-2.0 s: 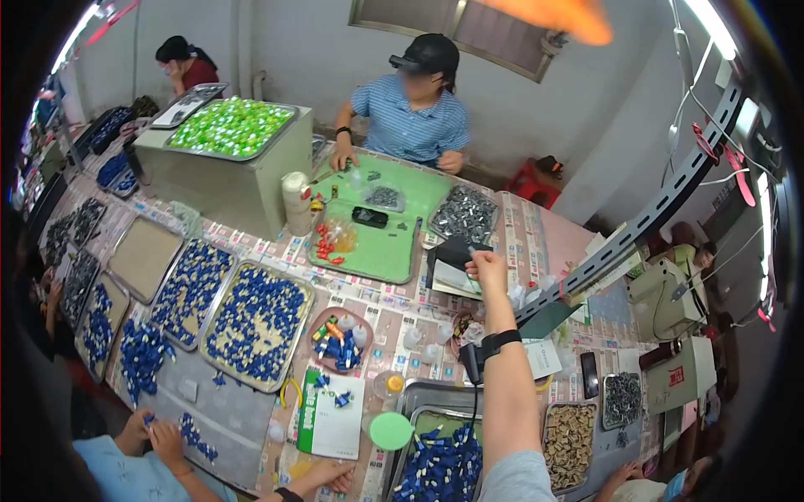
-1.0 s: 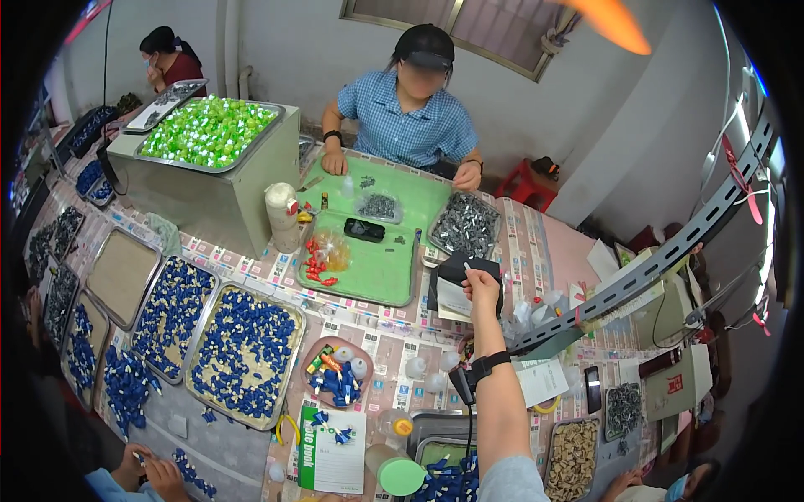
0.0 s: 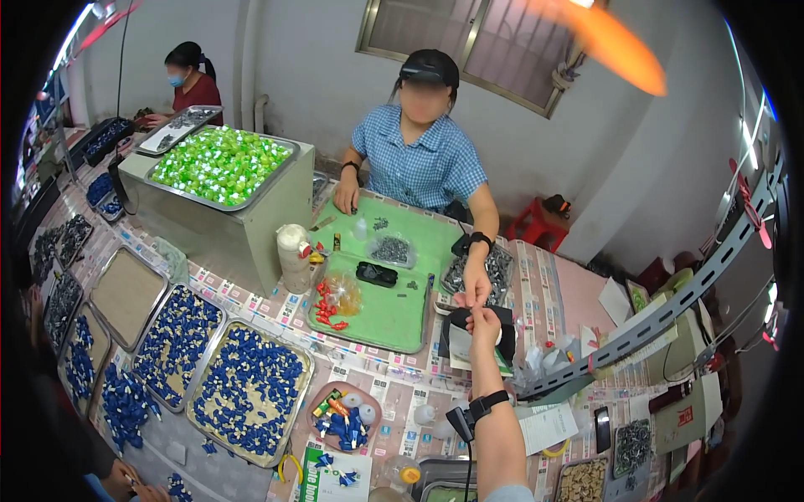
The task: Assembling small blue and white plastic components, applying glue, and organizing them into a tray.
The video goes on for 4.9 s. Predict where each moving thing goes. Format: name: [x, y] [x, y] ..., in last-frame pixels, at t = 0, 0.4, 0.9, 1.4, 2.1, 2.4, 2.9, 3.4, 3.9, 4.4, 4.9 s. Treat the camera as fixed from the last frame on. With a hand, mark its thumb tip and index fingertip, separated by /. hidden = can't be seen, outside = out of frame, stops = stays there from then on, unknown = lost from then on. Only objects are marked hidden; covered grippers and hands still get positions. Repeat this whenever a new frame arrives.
small silver-white plastic part: [472, 310] [461, 315] [450, 332] hidden hidden hidden hidden hidden hidden hidden hidden
left hand: [357, 480]/[357, 490] [357, 487]/[358, 498] outside [314, 314]/[328, 308] [338, 235]/[355, 244] [361, 232]/[364, 229] [360, 369]/[382, 345] unknown
right hand: [476, 305]/[471, 312] [471, 304]/[464, 304] [466, 314]/[457, 314] [533, 489]/[523, 489] outside outside outside outside unknown

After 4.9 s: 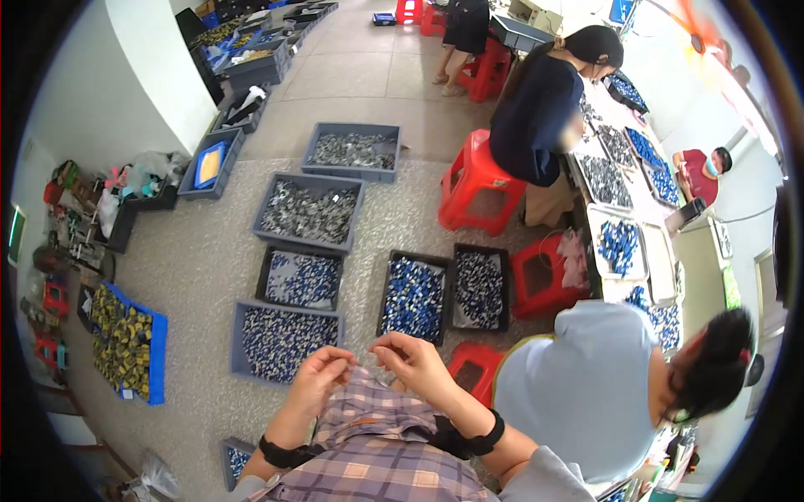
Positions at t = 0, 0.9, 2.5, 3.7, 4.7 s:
small silver-white plastic part: [368, 350] [423, 59] outside outside outside
left hand: [342, 361]/[347, 357] [417, 49]/[413, 50] outside outside outside
right hand: [379, 351]/[376, 347] [429, 63]/[424, 66] outside outside outside

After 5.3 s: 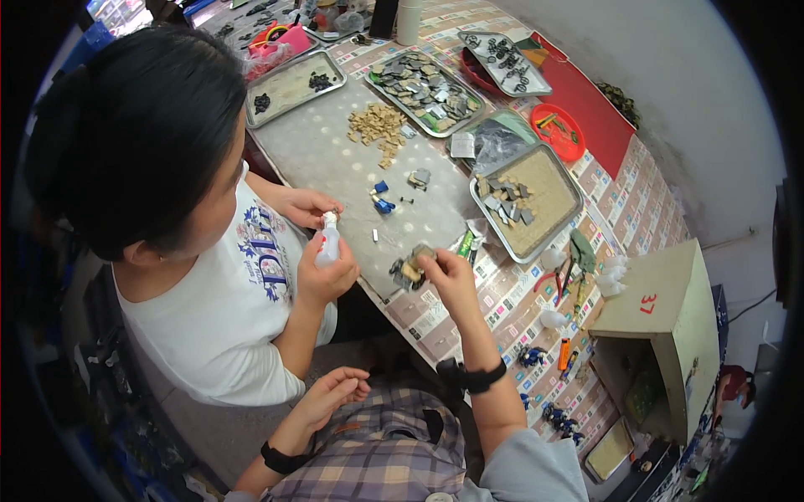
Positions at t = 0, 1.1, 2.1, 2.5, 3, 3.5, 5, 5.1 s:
small silver-white plastic part: [374, 235] [374, 235] [374, 235] [374, 235] hidden hidden [509, 431] [521, 437]
tan and gray toy cart: [410, 270] [457, 401] [516, 377] [514, 375] [523, 385] stops
blue and white toy figure: [524, 402] [524, 402] [524, 402] [524, 402] [524, 402] [524, 402] [548, 430] [561, 451]
left hand: [351, 380]/[364, 375] [427, 394]/[444, 370] [447, 338]/[446, 332] [443, 275]/[443, 277] [367, 209]/[363, 216] [360, 227]/[350, 221] [521, 442]/[523, 429] [532, 449]/[536, 436]
right hand: [419, 260]/[420, 266] [491, 382]/[486, 368] [510, 379]/[512, 377] [515, 376]/[521, 366] [544, 408]/[549, 399] [533, 423]/[538, 415] [540, 425]/[540, 416] [552, 445]/[553, 433]

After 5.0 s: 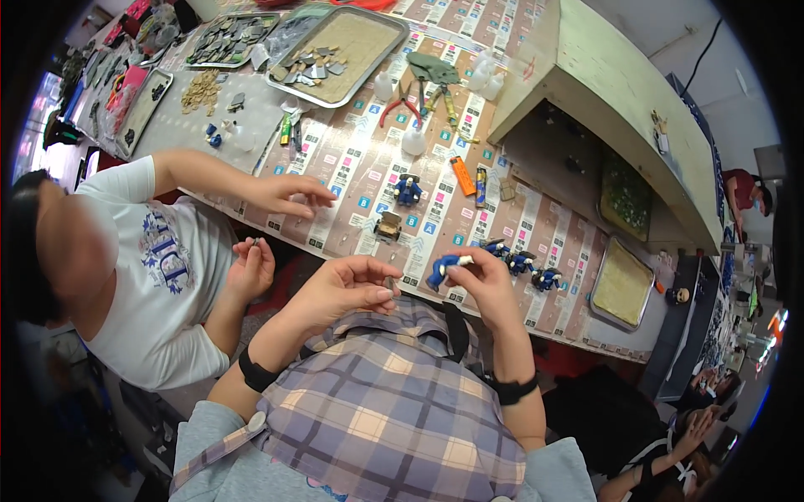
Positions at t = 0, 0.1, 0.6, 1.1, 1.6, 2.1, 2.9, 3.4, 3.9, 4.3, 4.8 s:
small silver-white plastic part: [393, 287] [404, 289] [453, 314] [464, 332] [450, 322] [464, 319] hidden hidden hidden hidden [469, 311]
blue and white toy figure: [443, 269] [453, 290] [470, 313] [485, 314] [474, 310] [480, 305] [473, 306] [473, 302] [471, 291] [465, 289] [453, 311]
left hand: [389, 292]/[397, 276] [400, 297]/[410, 279] [446, 328]/[455, 302] [445, 342]/[459, 315] [440, 329]/[443, 307] [450, 333]/[455, 313] [451, 332]/[458, 311] [446, 322]/[456, 304] [445, 312]/[455, 287] [443, 311]/[460, 290] [446, 326]/[462, 292]
right hand: [448, 268]/[446, 257] [461, 289]/[456, 271] [472, 325]/[474, 302] [483, 332]/[489, 300] [466, 329]/[494, 310] [472, 325]/[501, 311] [462, 327]/[490, 319] [461, 314]/[490, 314] [463, 302]/[489, 299] [458, 302]/[482, 293] [465, 317]/[478, 290]

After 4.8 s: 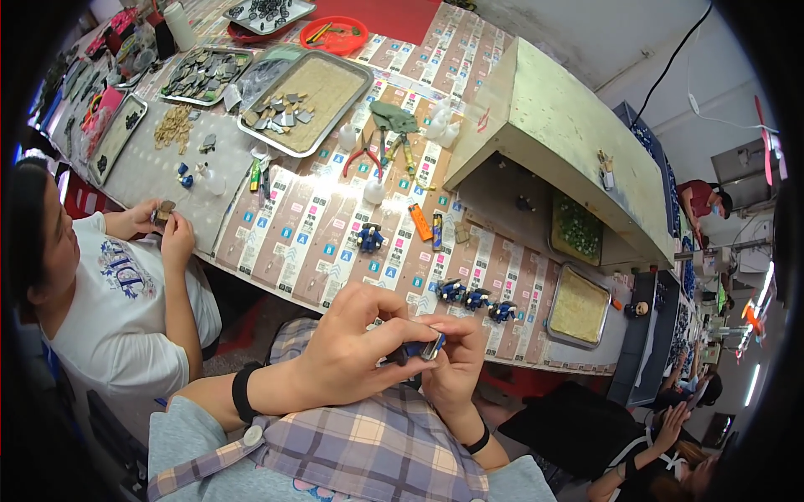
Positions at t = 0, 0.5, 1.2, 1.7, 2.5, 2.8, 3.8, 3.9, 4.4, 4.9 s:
small silver-white plastic part: [435, 348] [425, 353] [386, 360] [385, 359] [395, 362] [400, 368] [404, 365] [406, 365] [397, 360] [395, 359]
blue and white toy figure: [421, 348] [405, 354] [401, 355] [400, 355] [410, 358] [416, 363] [415, 367] [415, 366] [407, 359] [404, 357]
left hand: [416, 361]/[428, 332] [425, 383]/[424, 328] [383, 367]/[399, 333] [381, 360]/[400, 334] [389, 367]/[410, 339] [391, 385]/[413, 348] [392, 388]/[413, 352] [394, 387]/[413, 350] [387, 381]/[402, 348] [386, 384]/[397, 348]
right hand: [431, 352]/[441, 329] [427, 357]/[418, 331] [394, 362]/[410, 347] [397, 364]/[411, 351] [409, 365]/[422, 353] [414, 367]/[424, 352] [423, 369]/[419, 348] [424, 368]/[419, 347] [416, 364]/[416, 345] [413, 362]/[412, 344]

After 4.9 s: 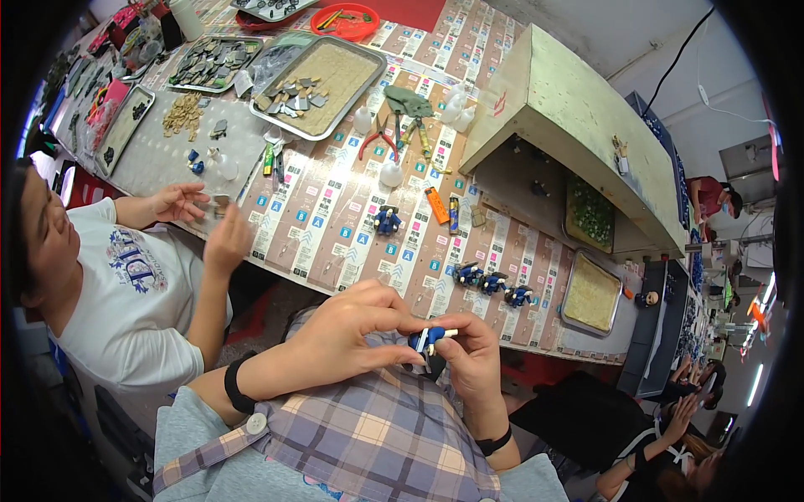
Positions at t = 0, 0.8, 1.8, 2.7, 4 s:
small silver-white plastic part: [422, 340] [422, 345] [270, 259] [223, 203] hidden
blue and white toy figure: [431, 338] [434, 338] [275, 255] [317, 256] [366, 267]
left hand: [415, 366]/[425, 328] [415, 362]/[430, 327] [273, 267]/[273, 250] [225, 210]/[221, 197] [333, 323]/[333, 311]
right hand: [439, 343]/[437, 325] [437, 343]/[440, 327] [286, 257]/[287, 251] [329, 250]/[330, 246] [371, 262]/[375, 253]

